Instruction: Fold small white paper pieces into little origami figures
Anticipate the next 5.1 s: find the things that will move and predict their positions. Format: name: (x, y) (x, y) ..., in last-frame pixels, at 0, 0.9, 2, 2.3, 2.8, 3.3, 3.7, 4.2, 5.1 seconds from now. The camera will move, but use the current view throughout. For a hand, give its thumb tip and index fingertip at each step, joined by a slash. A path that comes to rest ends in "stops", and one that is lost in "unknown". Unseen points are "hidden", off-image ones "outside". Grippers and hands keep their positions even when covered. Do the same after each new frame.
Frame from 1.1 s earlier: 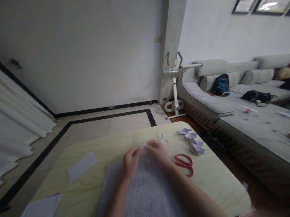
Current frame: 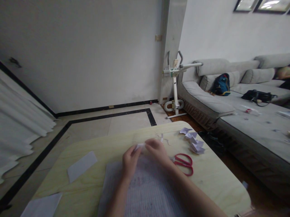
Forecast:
small folded white paper: (140, 146) (144, 149) (141, 147) (142, 148) (142, 147) (143, 148) (142, 152) (140, 152) (145, 157)
left hand: (142, 147)/(142, 148) (141, 152)/(147, 144) (142, 148)/(141, 143) (145, 149)/(145, 146) (141, 147)/(140, 147) (139, 147)/(140, 153) (140, 148)/(142, 151) (141, 149)/(142, 155) (141, 152)/(139, 163)
right hand: (146, 145)/(145, 145) (147, 147)/(147, 147) (145, 147)/(144, 148) (146, 146)/(147, 148) (143, 148)/(145, 151) (143, 148)/(146, 153) (144, 148)/(147, 153) (143, 150)/(146, 156) (145, 152)/(147, 157)

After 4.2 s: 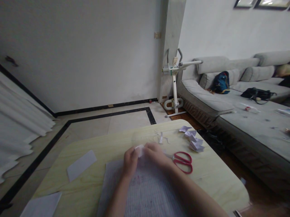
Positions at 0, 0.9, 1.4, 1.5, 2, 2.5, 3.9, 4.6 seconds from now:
small folded white paper: (140, 150) (145, 155) (147, 157) (146, 157) (147, 155) (142, 148) (145, 155) (142, 148)
left hand: (140, 148)/(141, 154) (140, 151)/(139, 162) (141, 151)/(141, 162) (141, 151)/(140, 160) (144, 152)/(143, 161) (141, 147)/(140, 152) stops

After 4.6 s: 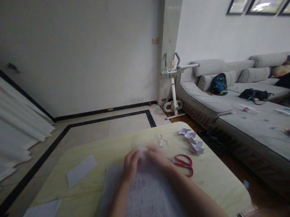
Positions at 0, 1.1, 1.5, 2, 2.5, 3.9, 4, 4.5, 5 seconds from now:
small folded white paper: (142, 152) (135, 149) (135, 148) (139, 149) (140, 148) (142, 152) stops
left hand: (141, 151)/(142, 158) (137, 152)/(136, 146) (137, 151)/(135, 145) (138, 151)/(139, 147) (141, 150)/(140, 147) (142, 150)/(144, 152) stops
right hand: (144, 153)/(146, 157) (139, 151)/(139, 154) (139, 150)/(140, 154) (141, 150)/(141, 153) (144, 147)/(142, 143) (145, 150)/(143, 151) stops

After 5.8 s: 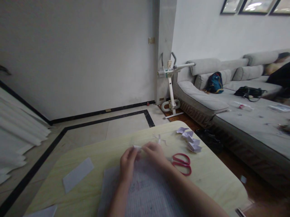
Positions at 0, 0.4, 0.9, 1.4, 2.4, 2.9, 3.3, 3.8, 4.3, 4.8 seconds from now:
small folded white paper: (138, 148) (143, 147) (148, 148) (147, 150) (141, 148) (142, 149) (145, 150) (143, 150) (144, 149) (146, 147)
left hand: (137, 149)/(138, 148) (144, 149)/(145, 148) (147, 148)/(148, 148) (145, 151)/(148, 147) (142, 148)/(144, 146) (144, 149)/(146, 148) (144, 149)/(147, 152) (144, 150)/(146, 152) (145, 149)/(147, 153) (141, 149)/(146, 153)
right hand: (143, 148)/(143, 151) (145, 147)/(143, 148) (148, 146)/(148, 148) (149, 147)/(148, 149) (146, 146)/(144, 145) (145, 147)/(146, 149) (146, 146)/(148, 147) (145, 148)/(146, 149) (145, 147)/(146, 150) (148, 143)/(150, 149)

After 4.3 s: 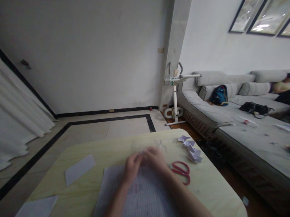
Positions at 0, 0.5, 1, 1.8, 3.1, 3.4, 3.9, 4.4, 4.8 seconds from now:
left hand: (144, 154)/(145, 158) (140, 153)/(144, 158) (145, 155)/(145, 159) (144, 155)/(143, 163) (144, 156)/(145, 162) (144, 158)/(145, 164) (141, 156)/(140, 164) (141, 157)/(141, 165) (140, 156)/(139, 164)
right hand: (144, 151)/(145, 154) (148, 147)/(149, 154) (146, 148)/(148, 154) (146, 149)/(148, 155) (144, 153)/(143, 156) (144, 154)/(145, 156) (144, 152)/(146, 158) (142, 153)/(145, 162) (142, 153)/(145, 161)

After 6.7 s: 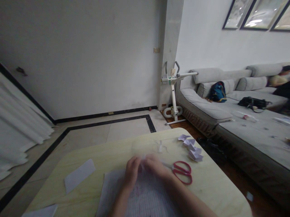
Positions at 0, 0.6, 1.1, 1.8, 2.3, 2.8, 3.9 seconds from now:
small folded white paper: (143, 161) (142, 159) (142, 162) (145, 159) (144, 157) (143, 157) (141, 153)
left hand: (141, 158)/(141, 165) (141, 157)/(141, 163) (141, 158)/(141, 164) (143, 158)/(143, 167) (143, 159)/(143, 168) (143, 159)/(143, 167) (143, 156)/(142, 150)
right hand: (142, 161)/(143, 169) (142, 160)/(143, 169) (143, 157)/(146, 163) (147, 152)/(149, 158) (145, 154)/(146, 162) (145, 154)/(147, 161) (144, 153)/(145, 154)

